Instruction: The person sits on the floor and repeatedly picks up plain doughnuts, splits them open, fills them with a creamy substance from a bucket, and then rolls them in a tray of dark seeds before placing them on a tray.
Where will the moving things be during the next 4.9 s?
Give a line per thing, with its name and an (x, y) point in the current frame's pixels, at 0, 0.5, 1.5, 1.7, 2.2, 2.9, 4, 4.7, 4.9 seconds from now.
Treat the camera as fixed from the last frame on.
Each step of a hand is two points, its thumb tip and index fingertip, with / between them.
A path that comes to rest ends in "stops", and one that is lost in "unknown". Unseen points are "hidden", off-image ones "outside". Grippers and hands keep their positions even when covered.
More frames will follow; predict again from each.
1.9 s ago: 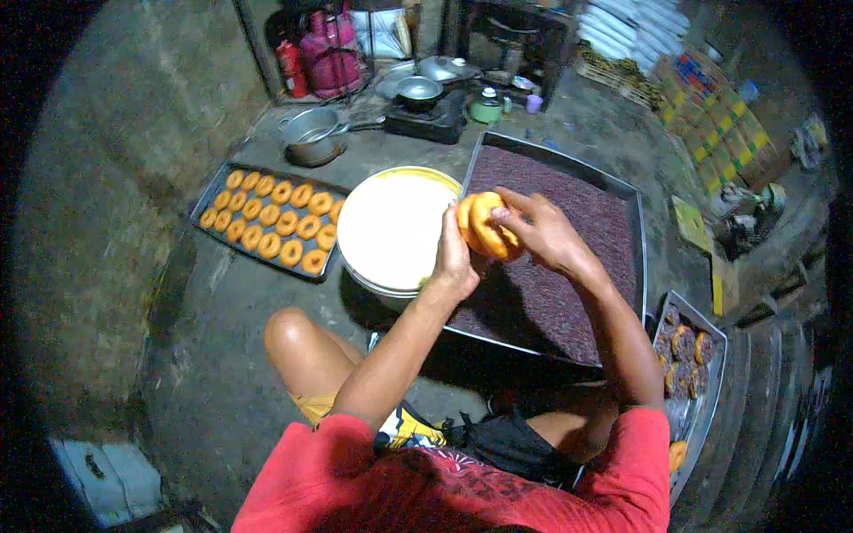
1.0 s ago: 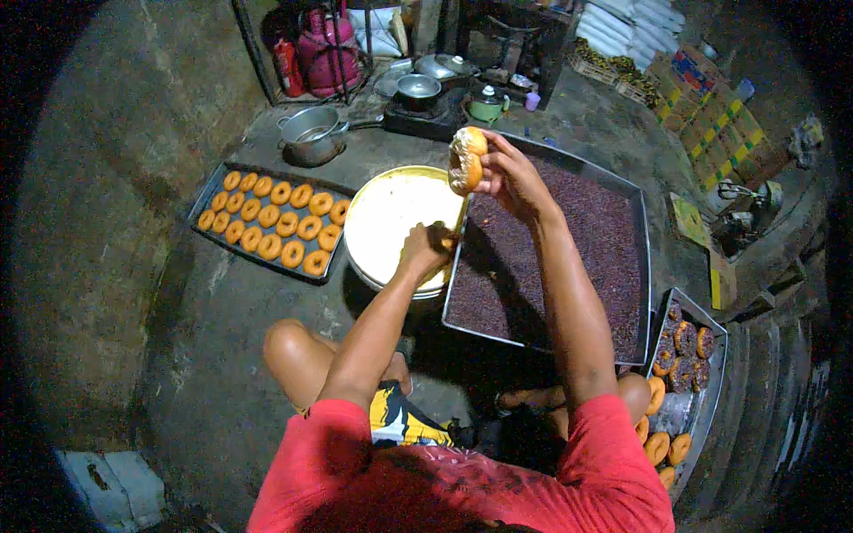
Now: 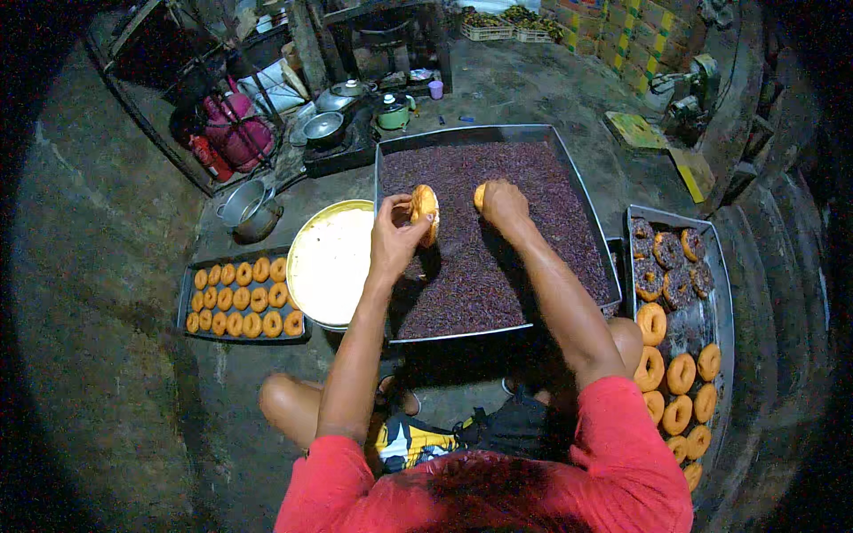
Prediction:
ring doughnut: (485, 199) (554, 189) (696, 294) (709, 315) hidden hidden (702, 313) stops
ring doughnut: (425, 213) (462, 229) (678, 306) (679, 328) stops
ring doughnut: (650, 324) (650, 324) (650, 324) (646, 332) (635, 241) (284, 251) (357, 238) (447, 265) (433, 256)
ring doughnut: (709, 361) (709, 361) (709, 361) (709, 361) (709, 316) (325, 243) (375, 217) (475, 219) (515, 195)
left hand: (430, 216)/(410, 199) (455, 242)/(459, 236) (664, 272)/(664, 278) (637, 329)/(639, 318) (633, 235)/(633, 227) (279, 245)/(276, 235) (344, 234)/(357, 214) (439, 281)/(442, 260) (424, 268)/(428, 264)
right hand: (481, 197)/(485, 186) (567, 187)/(562, 190) (696, 292)/(687, 292) (715, 323)/(709, 322) (707, 312)/(720, 307) (327, 256)/(322, 237) (380, 230)/(371, 195) (472, 224)/(476, 219) (526, 194)/(525, 198)

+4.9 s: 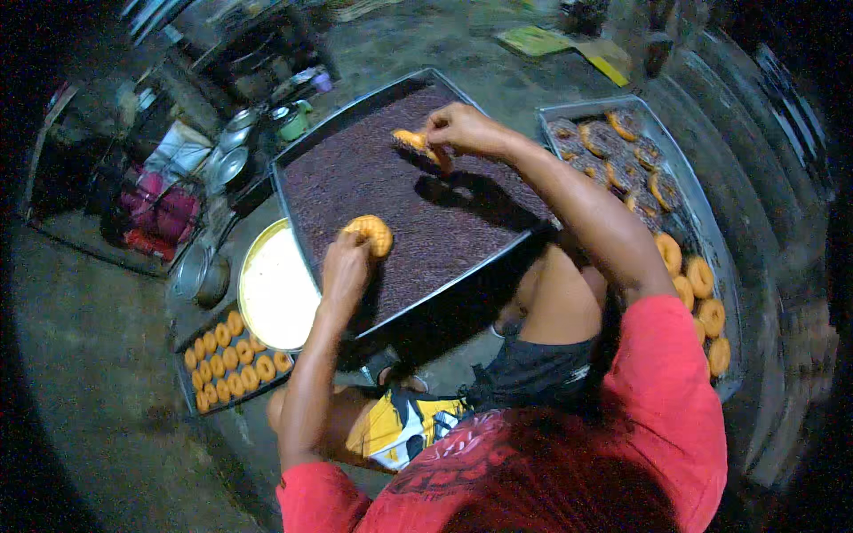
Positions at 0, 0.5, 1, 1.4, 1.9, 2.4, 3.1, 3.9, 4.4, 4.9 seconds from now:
ring doughnut: (368, 236) (408, 183) (617, 208) (611, 215) stops
ring doughnut: (417, 147) (671, 200) (688, 221) stops
ring doughnut: (666, 253) (666, 253) (665, 253) (635, 262) (409, 136) (294, 292) (274, 223) (371, 196) (493, 166) (679, 219)
ring doughnut: (628, 263) (628, 263) (628, 263) (617, 258) (405, 183) (234, 314) (332, 288) (363, 218) (478, 200) (450, 179)
left hand: (366, 251)/(369, 245) (400, 192)/(397, 187) (606, 194)/(604, 185) (593, 170)/(598, 163) (361, 160)/(405, 129) (208, 317)/(224, 301) (332, 267)/(320, 262) (364, 218)/(353, 195) (478, 223)/(470, 195) (436, 200)/(437, 184)
right hand: (428, 141)/(430, 145) (692, 198)/(684, 198) (661, 256)/(673, 248) (625, 276)/(634, 257) (445, 141)/(445, 100) (306, 290)/(297, 276) (289, 202)/(278, 179) (371, 192)/(369, 167) (495, 178)/(495, 175) (675, 214)/(668, 213)

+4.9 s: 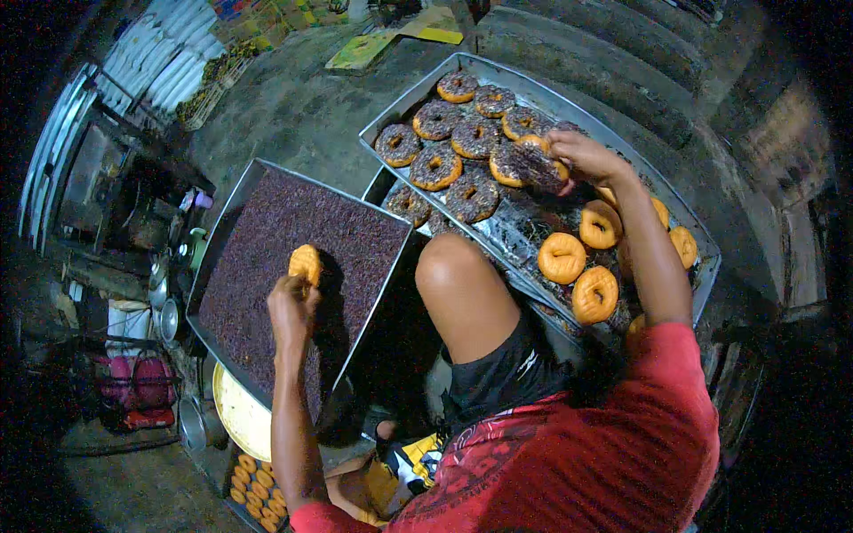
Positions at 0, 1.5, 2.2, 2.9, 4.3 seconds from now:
ring doughnut: (305, 266) hidden hidden hidden (508, 233)
ring doughnut: (600, 224) (204, 368) (235, 446) (204, 424) (269, 315)
ring doughnut: (609, 195) (233, 312) (284, 368) (216, 369) (528, 149)
left hand: (308, 288)/(302, 272) (197, 326)/(206, 290) (238, 419)/(230, 417) (209, 403)/(206, 384) (262, 315)/(267, 310)
right hand: (543, 149)/(537, 152) (249, 329)/(224, 296) (276, 381)/(268, 377) (225, 372)/(189, 349) (548, 142)/(542, 140)

